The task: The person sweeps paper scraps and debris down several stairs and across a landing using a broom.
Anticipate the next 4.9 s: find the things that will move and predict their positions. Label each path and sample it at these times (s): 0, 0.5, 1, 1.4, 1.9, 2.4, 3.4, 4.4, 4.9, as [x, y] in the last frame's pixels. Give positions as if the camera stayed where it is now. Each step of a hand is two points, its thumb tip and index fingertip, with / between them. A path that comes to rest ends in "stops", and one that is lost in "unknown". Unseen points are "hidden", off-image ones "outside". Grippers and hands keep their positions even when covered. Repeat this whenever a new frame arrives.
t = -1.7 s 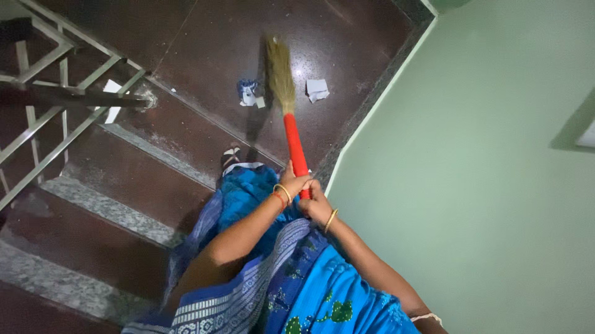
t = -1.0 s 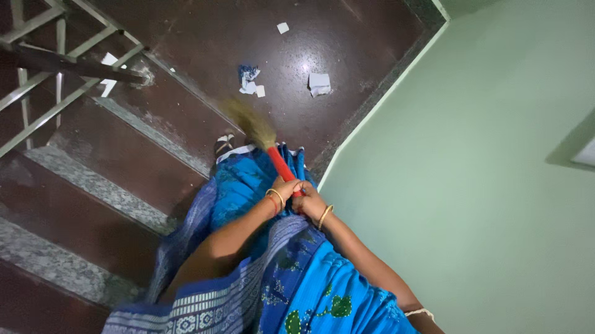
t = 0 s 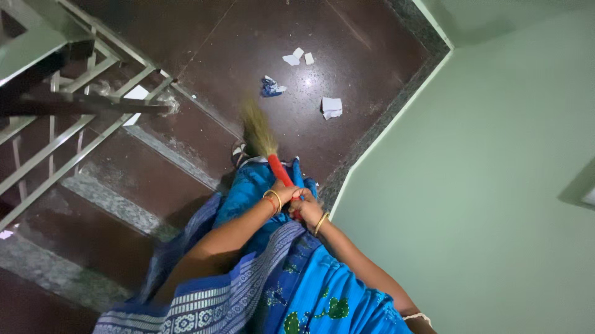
grass broom with red handle: [272, 159] [289, 115] [265, 120] [235, 121] [250, 47] [291, 66] outside [363, 27] [333, 119]
crumpled blue and white wrapper: [271, 87] [293, 38] [381, 6] stops
left hand: [299, 185]/[295, 180] [297, 170]/[295, 158] [274, 149]/[274, 140] [267, 149]/[267, 139] [279, 133]/[278, 125] [349, 77]/[347, 94] outside/[307, 8] [309, 77]/[314, 77] [292, 116]/[296, 117]
right hand: [291, 205]/[294, 195] [278, 189]/[285, 179] [296, 149]/[292, 142] [281, 129]/[272, 122] [279, 110]/[278, 104] [343, 82]/[338, 82] [308, 4]/[292, 23] [315, 55]/[309, 54] [300, 102]/[294, 102]

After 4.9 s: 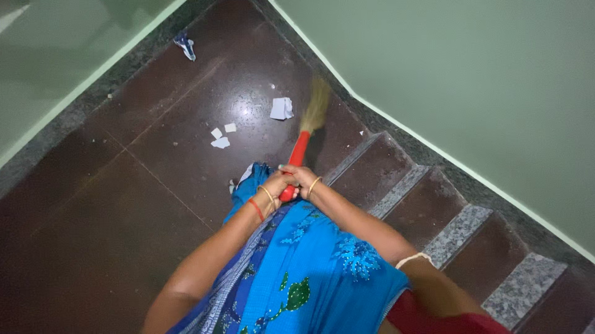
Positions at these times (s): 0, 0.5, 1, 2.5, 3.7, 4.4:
grass broom with red handle: [305, 135] [274, 127] [294, 134] [203, 149] [264, 162] [313, 178]
large crumpled white paper: [282, 109] [251, 97] [156, 70] stops
left hand: [297, 181]/[297, 175] [292, 185]/[287, 177] [295, 188]/[296, 182] [233, 210]/[233, 203] [254, 222]/[257, 219] [265, 228]/[271, 219]
right hand: [282, 168]/[282, 175] [271, 173]/[269, 175] [281, 173]/[281, 176] [214, 201]/[214, 191] [239, 205]/[244, 200] [266, 207]/[285, 199]

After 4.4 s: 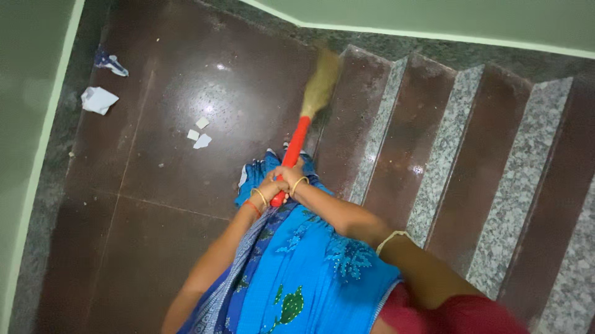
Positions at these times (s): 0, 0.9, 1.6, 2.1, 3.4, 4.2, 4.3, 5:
grass broom with red handle: [305, 120] [280, 104] [203, 142] [239, 115] [230, 144] [183, 127] [198, 111] [180, 90]
left hand: [288, 188]/[288, 178] [289, 183]/[279, 165] [255, 192]/[252, 185] [270, 183]/[260, 171] [273, 180]/[269, 176] [258, 172]/[239, 165] [263, 170]/[244, 159] [257, 125]/[250, 119]
right hand: [277, 170]/[291, 155] [271, 164]/[285, 144] [229, 189]/[229, 167] [249, 174]/[252, 154] [249, 183]/[252, 178] [235, 173]/[227, 152] [238, 166]/[233, 141] [233, 129]/[219, 110]

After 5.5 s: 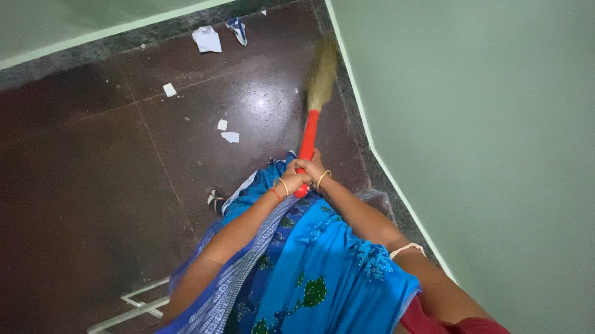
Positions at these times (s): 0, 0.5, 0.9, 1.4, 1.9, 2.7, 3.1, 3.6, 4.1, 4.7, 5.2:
grass broom with red handle: [314, 113] [269, 107] [262, 98] [266, 105] [218, 100] [236, 103] [280, 69] [325, 65] [246, 72] [342, 40] [222, 87]
large crumpled white paper: [206, 39] [206, 39] [206, 39] [206, 39] [114, 47] [137, 60] stops
crumpled blue and white wrapper: [237, 31] [237, 31] [200, 24] [188, 42] [188, 42] [188, 42] [188, 42] [188, 42] [142, 30] [107, 101] [107, 101]
left hand: [311, 178]/[307, 163] [295, 170]/[287, 160] [304, 170]/[293, 154] [290, 168]/[268, 157] [259, 158]/[254, 144] [254, 141]/[250, 133] [261, 117]/[258, 109] [256, 118]/[247, 110] [291, 92]/[286, 88] [276, 100]/[271, 95] [278, 97]/[267, 92]
right hand: [297, 164]/[307, 150] [276, 161]/[276, 142] [282, 160]/[283, 135] [271, 157]/[278, 138] [273, 150]/[268, 130] [310, 150]/[297, 131] [369, 131]/[356, 117] [337, 106]/[336, 111] [334, 90]/[318, 80] [354, 67]/[351, 66] [292, 101]/[280, 96]

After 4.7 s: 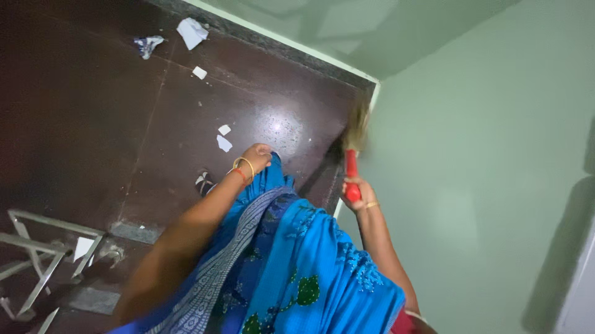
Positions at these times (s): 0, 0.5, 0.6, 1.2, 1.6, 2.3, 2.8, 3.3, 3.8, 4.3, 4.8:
grass broom with red handle: [351, 152] [233, 117] [222, 120] [315, 171] [228, 156] [227, 143] [227, 193] [152, 134] [276, 181] [217, 180] [177, 157]
left hand: [271, 155]/[271, 147] [274, 155]/[269, 143] [281, 157]/[273, 144] [279, 183]/[281, 174] [245, 185]/[246, 178] [256, 192]/[257, 174] [254, 199]/[255, 187] [214, 175]/[205, 157] [240, 195]/[242, 181] [239, 194]/[243, 197] [231, 195]/[208, 178]
right hand: [345, 179]/[346, 175] [276, 171]/[272, 158] [279, 186]/[274, 163] [317, 191]/[317, 189] [235, 201]/[235, 198] [223, 218]/[234, 197] [231, 232]/[236, 234] [193, 214]/[194, 190] [279, 222]/[281, 213] [229, 220]/[229, 220] [211, 249]/[211, 221]

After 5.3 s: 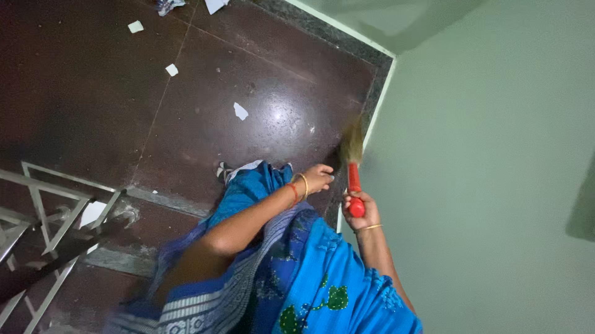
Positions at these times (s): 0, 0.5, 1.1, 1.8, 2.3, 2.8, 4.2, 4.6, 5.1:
grass broom with red handle: [353, 165] [304, 143] [294, 128] [248, 162] [185, 126] [310, 178] [280, 167] [273, 194] [162, 151]
irregular white paper scrap: [241, 111] [241, 111] [241, 111] [241, 111] [99, 86] [73, 87] stops
left hand: [332, 177]/[332, 170] [307, 169]/[308, 167] [331, 173]/[326, 159] [271, 180]/[268, 180] [238, 162]/[232, 152] [265, 179]/[268, 169] [281, 195]/[287, 185] [270, 190]/[274, 183] [218, 167]/[219, 164]
right hand: [353, 193]/[349, 190] [313, 180]/[310, 176] [332, 195]/[328, 177] [254, 194]/[250, 193] [230, 197]/[225, 173] [314, 218]/[318, 204] [288, 225]/[290, 213] [280, 226]/[279, 222] [220, 212]/[214, 205]

